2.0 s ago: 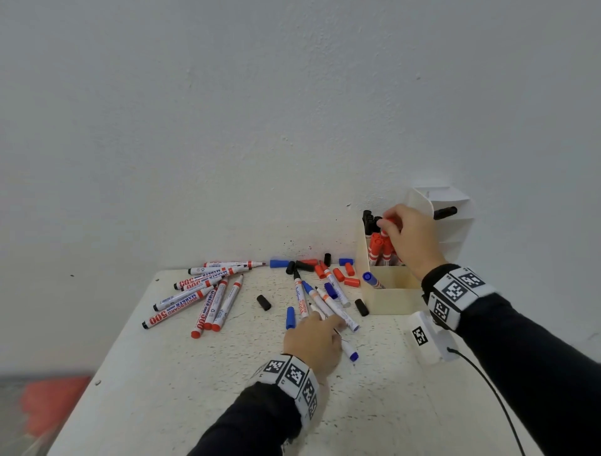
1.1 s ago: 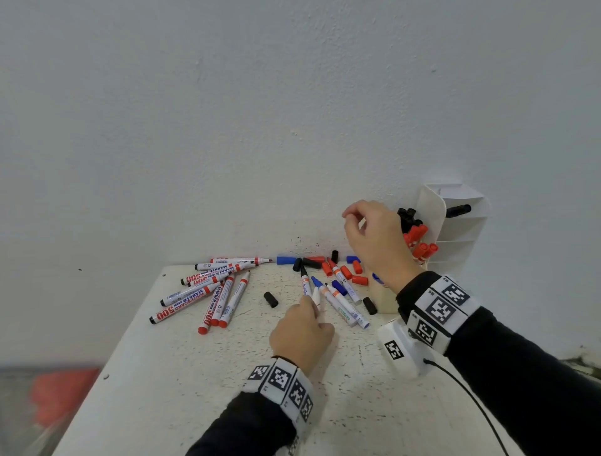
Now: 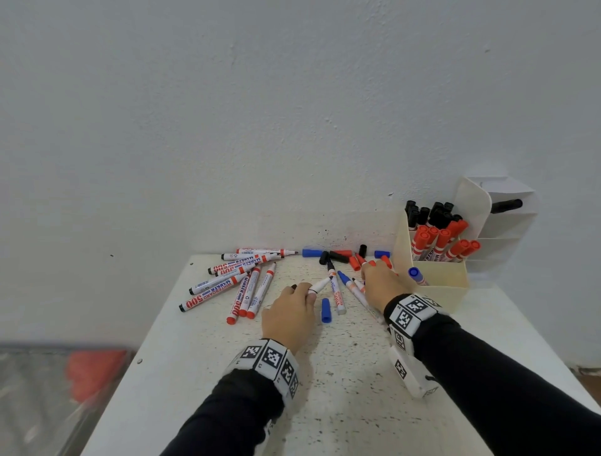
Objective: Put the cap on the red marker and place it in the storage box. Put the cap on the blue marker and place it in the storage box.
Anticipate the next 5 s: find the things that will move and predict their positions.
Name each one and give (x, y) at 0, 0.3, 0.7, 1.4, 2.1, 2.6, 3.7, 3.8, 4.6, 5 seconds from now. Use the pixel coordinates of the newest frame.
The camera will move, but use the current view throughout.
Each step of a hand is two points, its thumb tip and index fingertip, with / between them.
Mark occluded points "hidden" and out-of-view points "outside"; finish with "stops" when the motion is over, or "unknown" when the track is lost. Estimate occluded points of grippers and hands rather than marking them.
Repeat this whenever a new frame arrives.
white marker with dark blue end: (315, 290) (314, 290) (313, 291) (329, 288) (443, 249) (425, 283) (421, 278) stops
dark blue marker cap: hidden hidden (333, 274) (342, 277) (454, 217) (413, 272) (410, 266) stops
white marker with blue neck: (357, 292) (357, 292) (357, 292) (357, 292) (357, 292) (372, 295) (371, 291) (371, 291) (303, 290) (308, 299)
left hand: (312, 289)/(310, 284) (311, 289)/(308, 287) (312, 287)/(309, 285) (335, 281)/(338, 297) (371, 318)/(375, 301) (378, 307)/(377, 298) (365, 307)/(348, 283) (360, 298)/(338, 279) (289, 289)/(290, 284) (300, 293)/(294, 295)
right hand: (356, 279)/(363, 270) (364, 282)/(364, 274) (339, 257)/(334, 256) (342, 251)/(345, 277) (451, 214)/(440, 213) (413, 278)/(408, 253) (365, 286)/(366, 288) (369, 288)/(370, 290) (326, 313)/(332, 295) (338, 310)/(344, 303)

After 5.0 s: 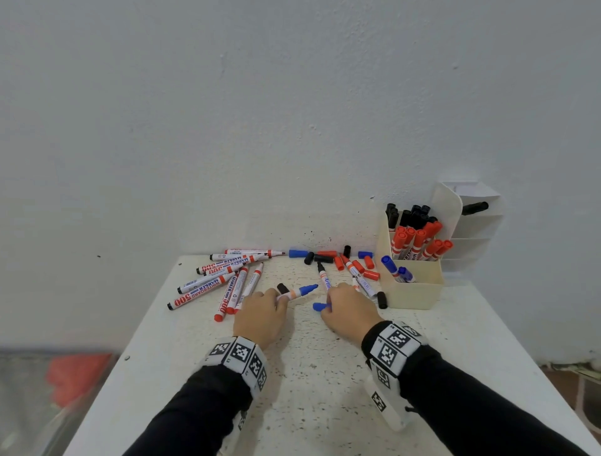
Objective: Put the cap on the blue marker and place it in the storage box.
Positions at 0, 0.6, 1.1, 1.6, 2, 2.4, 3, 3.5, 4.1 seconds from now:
white marker with blue neck: (292, 295) (291, 295) (303, 294) (301, 289) (307, 286) (356, 262) (463, 246) (469, 233) hidden
long blue marker cap: (319, 307) (335, 274) (335, 283) (330, 276) (339, 268) (390, 223) (512, 223) (494, 232) (457, 232)
white blue-ink marker with orange band: (365, 304) (365, 304) (365, 304) (365, 304) (365, 304) (365, 304) (360, 291) (354, 288) (352, 285)
left hand: (285, 290)/(280, 293) (284, 291)/(280, 296) (299, 286)/(297, 291) (300, 284)/(298, 289) (314, 286)/(314, 279) (351, 285)/(349, 281) (360, 312)/(356, 300) (353, 306)/(345, 288) (351, 304)/(342, 284)
right hand: (321, 306)/(327, 301) (325, 274)/(331, 264) (325, 268)/(329, 291) (318, 267)/(325, 284) (323, 263)/(333, 275) (378, 222)/(379, 216) (502, 225)/(501, 213) (492, 233)/(489, 226) (453, 231)/(454, 227)

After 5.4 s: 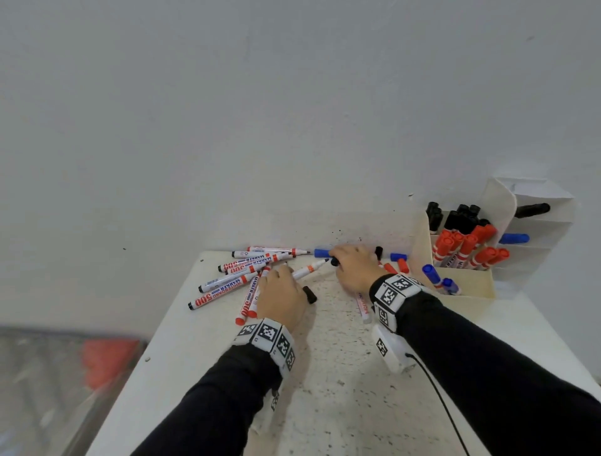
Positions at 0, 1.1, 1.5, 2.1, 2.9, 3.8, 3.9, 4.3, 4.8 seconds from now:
white blue-ink marker with orange band: (301, 273) (307, 271) (325, 276) (347, 287) (512, 267) hidden hidden hidden hidden
long blue marker cap: (322, 253) (342, 253) (346, 266) (360, 275) (536, 217) (526, 239) (526, 239) (532, 241) (536, 241)
white marker with black neck: (362, 304) (362, 304) (362, 304) (362, 304) (357, 284) (358, 287) (359, 286) (350, 286) (320, 273)
left hand: (292, 274)/(288, 265) (295, 276)/(296, 267) (314, 273)/(315, 269) (346, 276)/(338, 306) (361, 298)/(357, 297) (354, 304)/(357, 305) (355, 303)/(354, 303) (345, 303)/(338, 285) (312, 271)/(308, 277)
right hand: (340, 266)/(328, 250) (347, 252)/(335, 249) (343, 246)/(344, 266) (358, 248)/(363, 273) (520, 219)/(523, 203) (521, 244)/(522, 235) (515, 243)/(520, 232) (523, 241)/(520, 230) (371, 273)/(362, 269)

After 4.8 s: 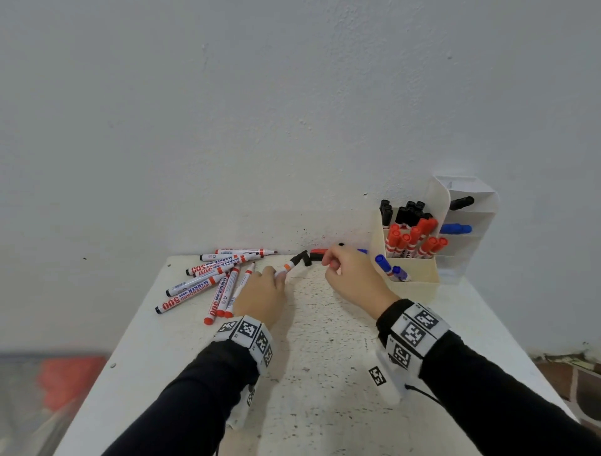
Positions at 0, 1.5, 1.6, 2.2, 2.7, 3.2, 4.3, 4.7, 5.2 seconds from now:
white marker with black neck: (285, 269) (293, 284) (293, 284) (300, 289) (369, 208) (499, 196) hidden hidden hidden
long black marker cap: (317, 257) (312, 268) (311, 269) (321, 270) (390, 174) (545, 174) (477, 202) stops
white marker with red end: (241, 287) (241, 287) (241, 287) (241, 287) (249, 273) (253, 273) (267, 278) (268, 267) (277, 272)
short black marker cap: (278, 291) (278, 291) (278, 291) (278, 291) (278, 291) (278, 291) (278, 291) (276, 291) (325, 271)
left hand: (277, 268)/(275, 274) (288, 281)/(292, 292) (288, 281)/(292, 293) (303, 284)/(301, 303) (255, 288)/(248, 274) (254, 293)/(250, 277) (266, 284)/(258, 275) (264, 264)/(263, 271) (277, 269)/(272, 268)
right hand: (331, 266)/(322, 263) (303, 257)/(302, 266) (302, 255)/(306, 268) (308, 260)/(315, 278) (382, 178)/(383, 168) (538, 174)/(556, 157) (379, 219)/(367, 219) (290, 295)/(274, 282) (337, 280)/(324, 275)

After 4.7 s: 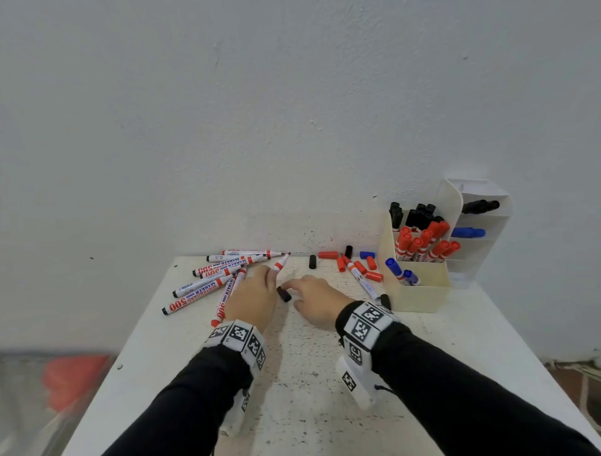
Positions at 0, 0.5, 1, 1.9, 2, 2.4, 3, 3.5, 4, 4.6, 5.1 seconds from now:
white marker with red end: (276, 269) (284, 274) (287, 279) (296, 281) (297, 281) (316, 287) (341, 270) (434, 213) (418, 245) hidden hidden
short red marker cap: (374, 276) (374, 276) (358, 273) (327, 267) (324, 268) (332, 277) (358, 249) (454, 184) hidden hidden hidden
white marker with red neck: (363, 282) (363, 282) (363, 282) (363, 282) (363, 282) (363, 282) (363, 282) (359, 275) (357, 284) (292, 264) (293, 260)
short black marker cap: (284, 293) (333, 274) stops
left hand: (272, 267)/(270, 273) (284, 272)/(280, 270) (289, 276)/(283, 276) (293, 277)/(293, 273) (295, 278)/(295, 274) (316, 283)/(313, 286) (345, 266)/(346, 287) (360, 300)/(364, 285) (347, 297)/(342, 287) (281, 274)/(278, 274) (291, 263)/(285, 268)
right hand: (298, 298)/(282, 285) (345, 283)/(332, 277) (355, 271)/(362, 266) (328, 264)/(319, 255) (324, 265)/(317, 256) (329, 261)/(333, 281) (342, 239)/(352, 261) (447, 183)/(440, 177) (412, 218)/(415, 226) (327, 237)/(328, 247) (329, 260)/(323, 245)

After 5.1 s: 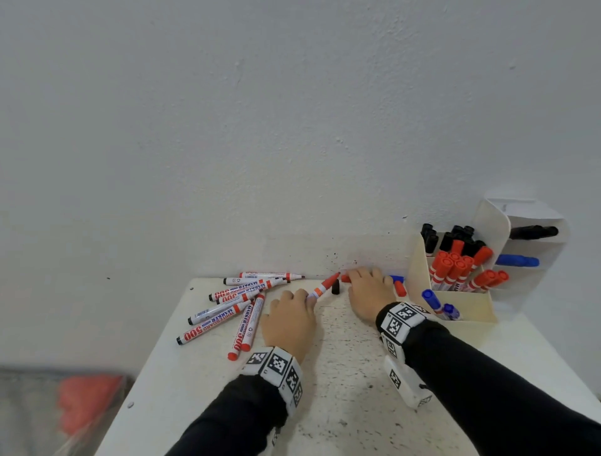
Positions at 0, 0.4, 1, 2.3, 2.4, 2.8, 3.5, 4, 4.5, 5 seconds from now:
white marker with red neck: (318, 291) (321, 294) (316, 293) (346, 301) (354, 273) (457, 217) (514, 247) (527, 277) hidden hidden
long red marker cap: (347, 277) (354, 288) (349, 278) (370, 269) (376, 246) (487, 190) (555, 214) (554, 278) (506, 285) (531, 292)
short black marker cap: (360, 304) (360, 304) (360, 304) (337, 339) (325, 334) (317, 335) hidden hidden hidden hidden
left hand: (314, 291)/(307, 295) (315, 294)/(312, 288) (311, 292)/(308, 287) (338, 322)/(328, 297) (339, 333)/(334, 307) (329, 332)/(332, 324) (320, 315)/(328, 305) (319, 312)/(326, 311) (318, 317)/(327, 309) (316, 310)/(324, 294)
right hand: (353, 285)/(347, 268) (359, 284)/(356, 275) (355, 267)/(349, 262) (356, 258)/(363, 275) (363, 243)/(366, 249) (497, 180)/(481, 171) (572, 202)/(549, 189) (570, 279)/(550, 274) (495, 291)/(494, 275) (474, 294)/(458, 299)

